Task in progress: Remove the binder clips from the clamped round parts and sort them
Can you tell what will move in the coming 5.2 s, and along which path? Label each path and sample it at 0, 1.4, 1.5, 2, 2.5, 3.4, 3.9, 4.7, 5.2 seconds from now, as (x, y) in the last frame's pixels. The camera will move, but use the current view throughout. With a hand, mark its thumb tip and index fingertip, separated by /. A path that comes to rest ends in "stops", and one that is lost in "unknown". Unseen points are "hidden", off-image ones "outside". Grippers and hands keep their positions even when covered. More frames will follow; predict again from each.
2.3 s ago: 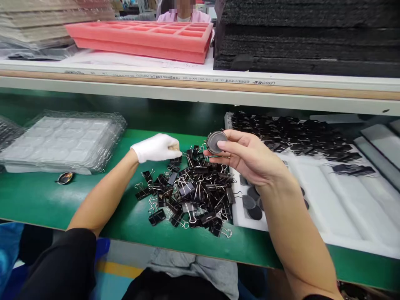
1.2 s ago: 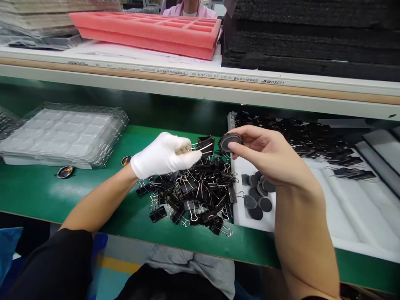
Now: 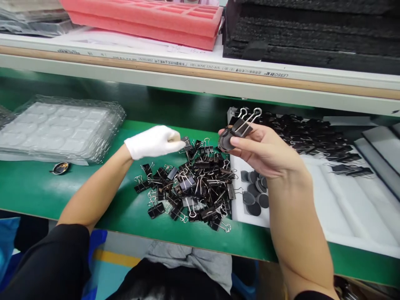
round metal part with grey disc: (227, 140) (221, 134) (221, 134) (219, 144) (215, 148) (398, 165) (364, 171) (362, 173) hidden
black binder clip: (241, 127) (237, 128) (236, 128) (235, 137) (226, 149) outside (375, 174) (376, 174) hidden
black binder clip: (186, 145) (208, 143) (209, 142) (205, 147) (203, 149) (378, 164) (351, 170) (350, 172) hidden
left hand: (184, 147)/(168, 150) (200, 155)/(178, 158) (200, 154)/(179, 158) (202, 131)/(195, 162) (197, 137)/(195, 143) unknown
right hand: (226, 140)/(225, 133) (218, 137)/(225, 128) (216, 140)/(224, 129) (216, 148)/(226, 134) (209, 156)/(208, 146) (372, 167)/(367, 164) (377, 175)/(357, 169) (379, 179)/(372, 165) (299, 202)/(288, 194)

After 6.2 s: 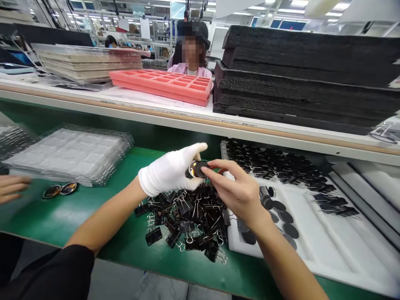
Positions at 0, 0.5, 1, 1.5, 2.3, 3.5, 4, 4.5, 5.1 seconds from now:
round metal part with copper interior: (194, 170) (199, 171) (203, 173) (207, 174) (220, 171) (216, 180) (214, 175) (179, 164) (175, 170)
dark grey disc: (201, 168) (204, 170) (207, 172) (209, 174) (220, 171) (216, 179) (214, 174) (179, 164) (175, 170)
black binder clip: hidden hidden hidden hidden (190, 176) (203, 171) (166, 171) stops
left hand: (199, 176)/(210, 147) (203, 177)/(213, 152) (205, 179)/(215, 153) (204, 179)/(210, 157) (185, 175)/(183, 174) (200, 178)/(187, 178) (172, 164)/(158, 174) (172, 144)/(166, 150) (170, 148)/(166, 153)
right hand: (214, 175)/(200, 171) (212, 175)/(211, 170) (210, 171)/(213, 166) (207, 176)/(209, 168) (217, 170)/(219, 165) (213, 182)/(215, 177) (210, 173)/(210, 164) (179, 172)/(176, 164) (173, 178)/(173, 169)

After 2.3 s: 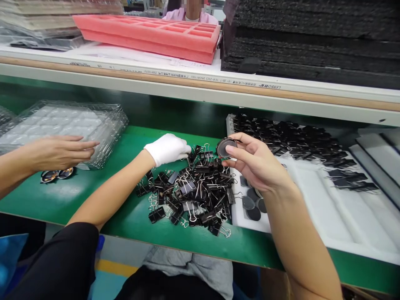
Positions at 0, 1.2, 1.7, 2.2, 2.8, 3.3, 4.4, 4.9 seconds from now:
round metal part with copper interior: (227, 149) (222, 159) (219, 153) (178, 143) (174, 149) (171, 150) (170, 151) (160, 146)
dark grey disc: (227, 148) (221, 159) (219, 152) (178, 142) (174, 149) (171, 150) (170, 151) (160, 146)
black binder clip: (191, 156) (205, 149) (164, 151) (163, 150) (165, 151) (165, 151) (163, 151) (155, 147)
black binder clip: hidden hidden hidden hidden hidden hidden (185, 162) (175, 151)
left hand: (185, 155)/(184, 154) (202, 157)/(187, 158) (170, 143)/(156, 155) (169, 120)/(163, 128) (167, 126)/(164, 132) (165, 126)/(162, 132) (159, 132)/(159, 140) (154, 142)/(150, 142)
right hand: (223, 147)/(225, 142) (217, 162)/(220, 156) (214, 151)/(214, 141) (179, 151)/(175, 143) (173, 158)/(172, 149) (169, 158)/(168, 148) (182, 159)/(187, 155) (171, 140)/(180, 147)

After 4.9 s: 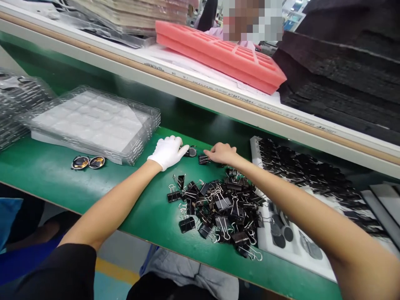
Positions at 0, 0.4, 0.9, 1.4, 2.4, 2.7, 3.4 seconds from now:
round metal part with copper interior: (191, 152) (192, 153) (195, 158) (198, 157) (385, 229) (382, 232) (384, 240)
dark grey disc: (191, 152) (192, 153) (195, 158) (198, 157) (386, 228) (383, 232) (385, 239)
black binder clip: (186, 152) (185, 151) (188, 156) (191, 156) (374, 222) (372, 228) (373, 237)
black binder clip: (204, 160) (203, 160) (203, 160) (203, 158) outside outside outside
left hand: (187, 147)/(180, 145) (187, 156)/(184, 148) (190, 161)/(187, 153) (193, 162)/(190, 153) unknown
right hand: (204, 149)/(209, 156) (204, 134)/(203, 138) (209, 135)/(206, 139) (209, 133)/(206, 138) (390, 237)/(388, 231) (391, 243)/(383, 234) outside/(380, 236)

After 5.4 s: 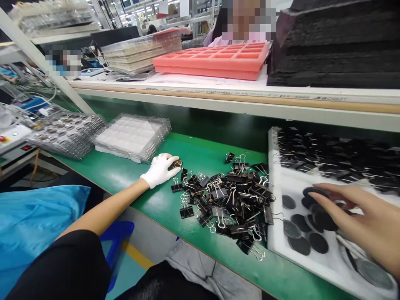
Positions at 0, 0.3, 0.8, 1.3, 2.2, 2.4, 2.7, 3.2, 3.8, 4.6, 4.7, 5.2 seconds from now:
round metal part with copper interior: (176, 164) (193, 153) (238, 146) (236, 151) (237, 149) (237, 151) (240, 153) (250, 147) (251, 149) (248, 155) (256, 153) (253, 161)
dark grey disc: (314, 193) (295, 166) (255, 137) (246, 144) (238, 147) (237, 149) (240, 152) (250, 145) (252, 147) (249, 153) (257, 151) (254, 159)
black binder clip: hidden hidden hidden hidden hidden hidden hidden hidden hidden (248, 138) (254, 138) (250, 146)
left hand: (178, 168)/(177, 159) (195, 158)/(189, 151) (236, 152)/(231, 150) (243, 158)/(232, 152) (240, 155)/(234, 147) (237, 157)/(233, 149) (243, 159)/(234, 151) (249, 139)/(252, 140) (243, 136)/(245, 139) (246, 138)/(234, 143) (247, 136)/(237, 147) (246, 151)/(222, 151)
right hand: (314, 192)/(313, 187) (290, 170)/(289, 166) (263, 142)/(255, 137) (260, 150)/(242, 145) (247, 156)/(240, 151) (243, 158)/(241, 155) (244, 151)/(245, 157) (255, 142)/(256, 149) (250, 147)/(257, 138) (249, 151)/(249, 146) (254, 149)/(254, 144) (250, 157)/(250, 150)

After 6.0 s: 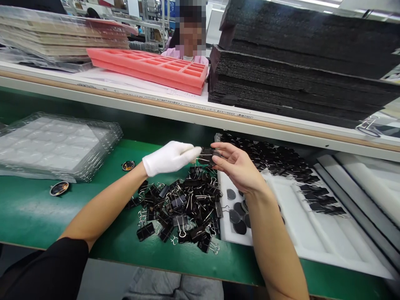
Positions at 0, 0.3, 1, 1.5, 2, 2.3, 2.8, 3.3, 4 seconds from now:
round metal part with copper interior: (214, 156) (222, 150) (195, 160) (198, 169) (212, 150) (213, 151) (211, 152) (210, 153) (201, 166)
dark grey disc: (214, 155) (222, 149) (196, 160) (198, 168) (212, 150) (213, 151) (211, 152) (210, 152) (201, 166)
black binder clip: (206, 155) (223, 142) (206, 154) (205, 161) (222, 147) (222, 147) (220, 150) (219, 152) (211, 170)
black binder clip: hidden hidden hidden (193, 163) (198, 154) (200, 155) (201, 154) (201, 154) (192, 161)
left hand: (200, 148)/(190, 163) (199, 159)/(195, 156) (187, 151)/(181, 165) (191, 172)/(172, 172) (193, 162)/(186, 165) (197, 163)/(190, 168) (196, 160)/(189, 168) (197, 160)/(193, 161) (193, 149)/(184, 165)
right hand: (210, 158)/(209, 148) (223, 145)/(223, 145) (198, 162)/(197, 150) (198, 171)/(197, 160) (210, 149)/(218, 150) (211, 151)/(218, 150) (206, 153)/(214, 151) (205, 155)/(216, 150) (217, 182)/(204, 148)

